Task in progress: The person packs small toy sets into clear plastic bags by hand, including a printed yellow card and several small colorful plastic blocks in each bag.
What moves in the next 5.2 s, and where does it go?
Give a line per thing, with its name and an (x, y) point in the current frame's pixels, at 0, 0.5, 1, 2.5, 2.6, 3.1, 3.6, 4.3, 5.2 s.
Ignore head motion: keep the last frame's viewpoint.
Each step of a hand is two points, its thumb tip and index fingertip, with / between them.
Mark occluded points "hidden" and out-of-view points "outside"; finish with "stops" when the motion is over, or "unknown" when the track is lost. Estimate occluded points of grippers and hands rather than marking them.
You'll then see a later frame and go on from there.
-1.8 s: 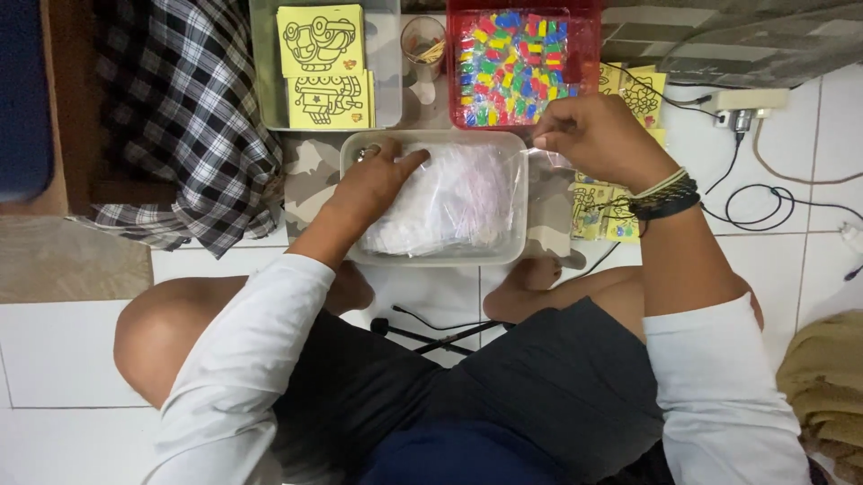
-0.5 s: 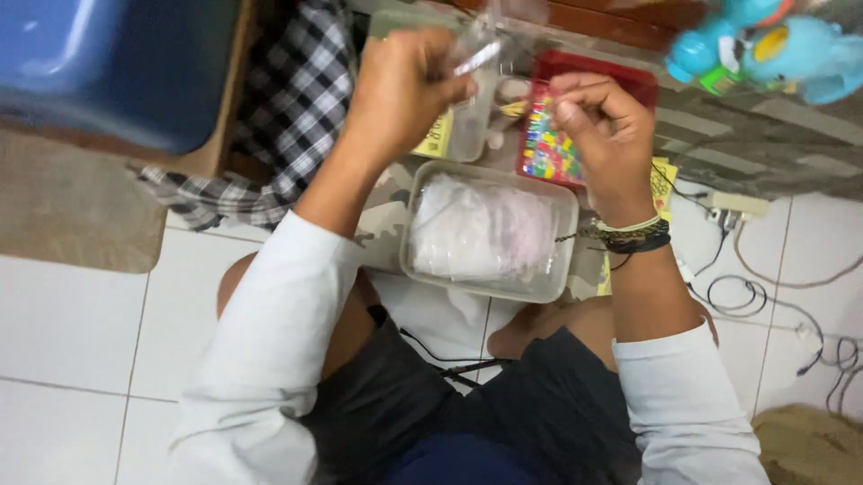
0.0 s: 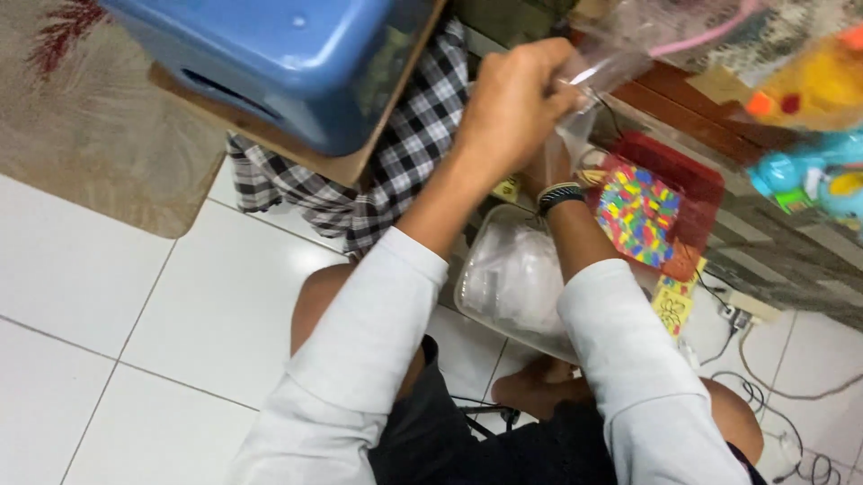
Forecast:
clear plastic bag: (604, 70) (578, 66) (589, 75) (736, 212) (738, 213) (719, 213) (725, 209) (758, 193) (736, 193)
yellow card with car drawing: hidden hidden hidden outside outside (845, 130) (846, 148) (743, 183) (695, 203)
left hand: (572, 100)/(576, 78) (566, 83)/(568, 57) (574, 86)/(575, 66) (736, 216)/(744, 195) (736, 215)/(746, 194) (726, 213)/(733, 193) (729, 198)/(746, 194) (724, 207)/(723, 200) (733, 189)/(739, 180)
right hand: (497, 139)/(506, 126) (493, 141)/(499, 121) (528, 122)/(535, 93) outside outside outside outside (826, 178)/(860, 171) (780, 204)/(798, 190)

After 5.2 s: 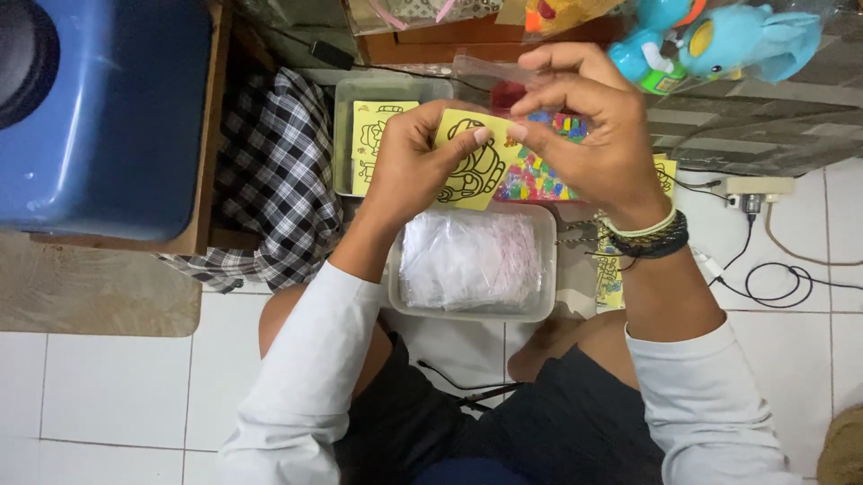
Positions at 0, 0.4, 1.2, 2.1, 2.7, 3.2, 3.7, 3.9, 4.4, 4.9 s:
clear plastic bag: (480, 141) (479, 145) (467, 125) (450, 107) (496, 132) (489, 136) (489, 138) (491, 141) (489, 139) (402, 81)
yellow card with car drawing: (475, 159) (472, 161) (462, 143) (444, 133) (481, 147) (479, 153) (476, 155) (477, 159) (478, 158) (400, 107)
bunch of small colorful blocks: hidden hidden hidden (580, 88) (555, 88) (524, 122) (529, 123) (526, 131) (496, 149) (406, 103)
left hand: (484, 136)/(489, 124) (485, 142)/(487, 124) (457, 132)/(458, 118) (436, 120)/(432, 104) (468, 149)/(467, 130) (473, 157)/(475, 133) (472, 159)/(477, 131) (477, 162)/(482, 138) (474, 149)/(479, 126) (381, 93)/(380, 70)
right hand: (513, 136)/(515, 119) (506, 145)/(503, 114) (575, 93)/(568, 85) (588, 106)/(587, 88) (576, 86)/(567, 82) (546, 129)/(527, 120) (555, 127)/(538, 116) (543, 136)/(524, 121) (530, 119)/(527, 115) (492, 122)/(488, 112)

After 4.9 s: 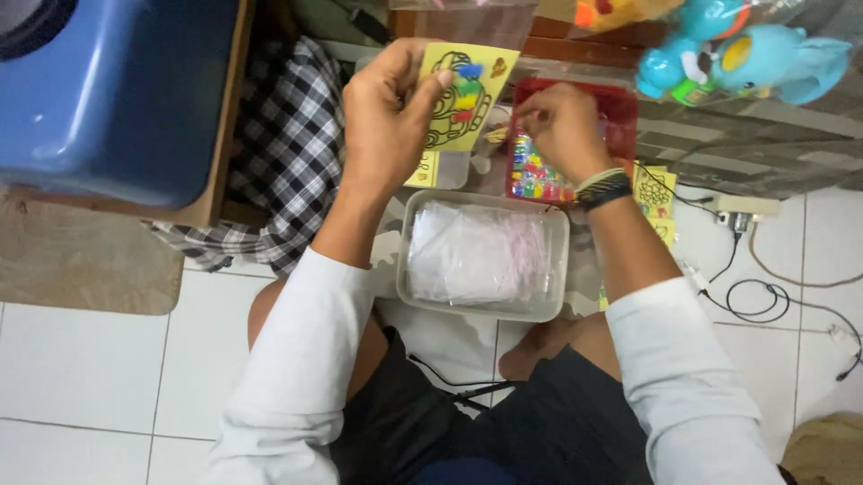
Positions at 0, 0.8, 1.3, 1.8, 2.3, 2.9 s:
clear plastic bag: (467, 70) (429, 63) (447, 62) (528, 114) (544, 123) (525, 124)
yellow card with car drawing: (460, 97) (423, 83) (442, 93) (517, 133) (533, 142) (514, 143)
bunch of small colorful blocks: (467, 93) (420, 114) (446, 119) (525, 149) (542, 155) (524, 162)
thin wooden stick: hidden hidden (572, 51) (590, 59) (579, 89) hidden
left hand: (441, 79)/(446, 56) (405, 71)/(401, 43) (425, 76)/(425, 52) (507, 123)/(510, 106) (522, 133)/(530, 118) (512, 131)/(522, 107)
right hand: (525, 123)/(523, 112) (509, 115)/(507, 100) (598, 40)/(614, 28) (614, 59)/(625, 53) (603, 76)/(623, 54) (561, 103)/(560, 89)

